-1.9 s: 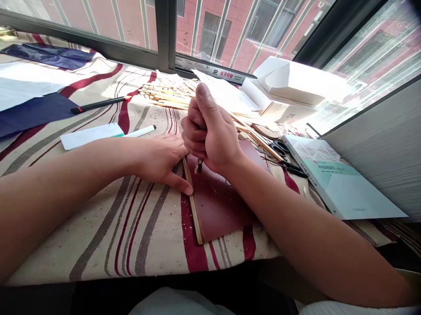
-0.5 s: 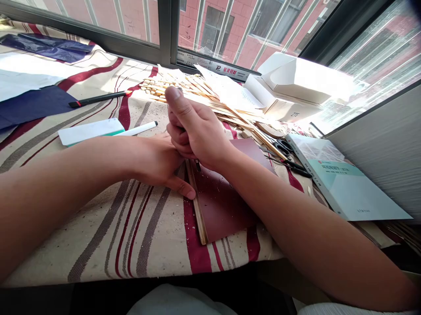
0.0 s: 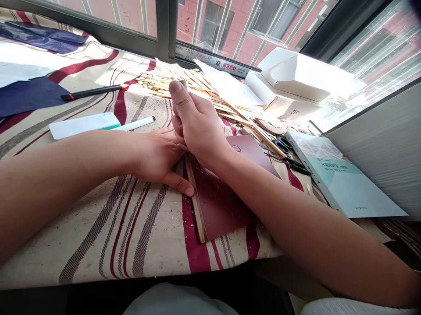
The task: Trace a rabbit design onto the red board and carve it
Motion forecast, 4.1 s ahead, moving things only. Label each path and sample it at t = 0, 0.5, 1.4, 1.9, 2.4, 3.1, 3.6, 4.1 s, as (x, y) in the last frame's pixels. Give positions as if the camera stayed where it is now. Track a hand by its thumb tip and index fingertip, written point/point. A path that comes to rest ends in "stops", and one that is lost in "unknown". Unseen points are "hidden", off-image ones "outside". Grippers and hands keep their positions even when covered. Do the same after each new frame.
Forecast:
brown-handled carving knife: (189, 124) (198, 122) (193, 129) (192, 129) (204, 137) (191, 128) (180, 132) (182, 134)
left hand: (193, 197)/(206, 152) (194, 197)/(207, 152) (193, 196)/(205, 155) (193, 196)/(205, 158) (192, 194)/(201, 155) (192, 194)/(203, 158) (195, 194)/(204, 161) (196, 195)/(205, 163)
right hand: (159, 45)/(185, 118) (170, 57)/(187, 118) (164, 51)/(190, 117) (163, 54)/(189, 120) (186, 29)/(204, 118) (156, 36)/(186, 121) (138, 73)/(179, 127) (143, 64)/(180, 128)

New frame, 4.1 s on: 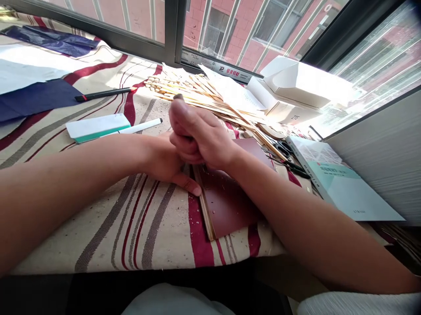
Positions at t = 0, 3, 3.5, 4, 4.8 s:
red wooden board with rabbit drawing: (233, 189) hidden (228, 188) (225, 177) (228, 178)
brown-handled carving knife: (191, 136) (201, 133) (220, 130) (216, 119) (208, 119)
right hand: (163, 74)/(189, 130) (169, 79)/(194, 133) (209, 42)/(218, 119) (192, 16)/(210, 109) (206, 32)/(210, 111)

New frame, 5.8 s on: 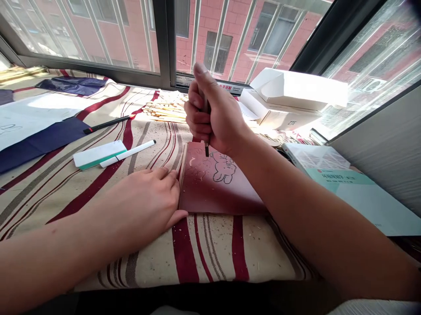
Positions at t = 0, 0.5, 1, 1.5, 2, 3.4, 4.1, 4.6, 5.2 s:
brown-handled carving knife: (206, 114) (188, 134) (185, 135) (181, 135) hidden hidden (175, 138) (177, 133) (181, 131)
right hand: (180, 45)/(204, 107) (170, 94)/(185, 122) (170, 99)/(184, 122) (151, 91)/(177, 126) unknown

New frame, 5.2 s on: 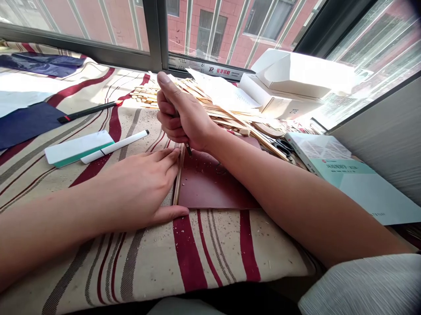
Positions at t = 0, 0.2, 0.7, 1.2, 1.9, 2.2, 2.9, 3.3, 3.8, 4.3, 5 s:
brown-handled carving knife: (179, 118) (179, 117) (180, 123) (179, 121) hidden hidden (188, 115) (174, 124) (168, 127) (166, 128) (190, 115)
left hand: (188, 206)/(176, 161) (187, 208)/(177, 162) (189, 207)/(178, 163) (189, 206)/(177, 162) (189, 207)/(175, 164) (189, 206)/(176, 163) (188, 207)/(177, 161) (187, 207)/(175, 166) (189, 206)/(174, 168) (188, 206)/(174, 170) (186, 205)/(177, 161)
right hand: (145, 54)/(179, 108) (144, 48)/(180, 108) (151, 55)/(179, 110) (145, 52)/(179, 109) (138, 71)/(174, 113) (139, 74)/(175, 113) (164, 56)/(183, 105) (133, 66)/(171, 112) (125, 78)/(165, 118) (125, 75)/(164, 120) (155, 52)/(183, 108)

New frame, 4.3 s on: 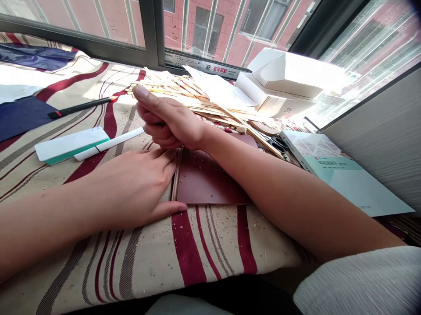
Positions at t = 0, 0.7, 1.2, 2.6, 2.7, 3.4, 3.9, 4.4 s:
brown-handled carving knife: (164, 123) (189, 111) (163, 127) (176, 121) (174, 121) (164, 124) (179, 121) (178, 122)
left hand: (186, 203)/(171, 167) (184, 201)/(174, 159) (185, 202)/(172, 166) (186, 204)/(173, 161) stops
right hand: (121, 68)/(163, 115) (154, 45)/(182, 104) (103, 68)/(163, 120) (144, 56)/(172, 108) (135, 61)/(169, 110) (131, 78)/(164, 118) (156, 78)/(174, 112) (147, 60)/(171, 112)

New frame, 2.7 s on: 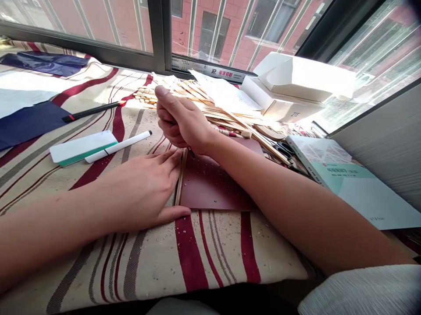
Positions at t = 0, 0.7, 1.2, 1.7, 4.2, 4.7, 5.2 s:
red wooden board with rabbit drawing: (220, 174) (221, 174) (222, 174) (220, 174) (229, 174) (210, 157) (212, 169)
brown-handled carving knife: (180, 127) (170, 129) (184, 126) (183, 127) (279, 138) (230, 119) (223, 116)
left hand: (190, 208)/(178, 165) (190, 207)/(176, 169) (190, 207)/(179, 163) (189, 208)/(178, 166) (176, 182)/(187, 136) (182, 178)/(175, 140) (180, 192)/(177, 153)
right hand: (144, 70)/(175, 116) (139, 87)/(170, 124) (163, 85)/(180, 118) (155, 69)/(177, 118) (273, 131)/(279, 149) (212, 103)/(217, 115) (199, 60)/(217, 104)

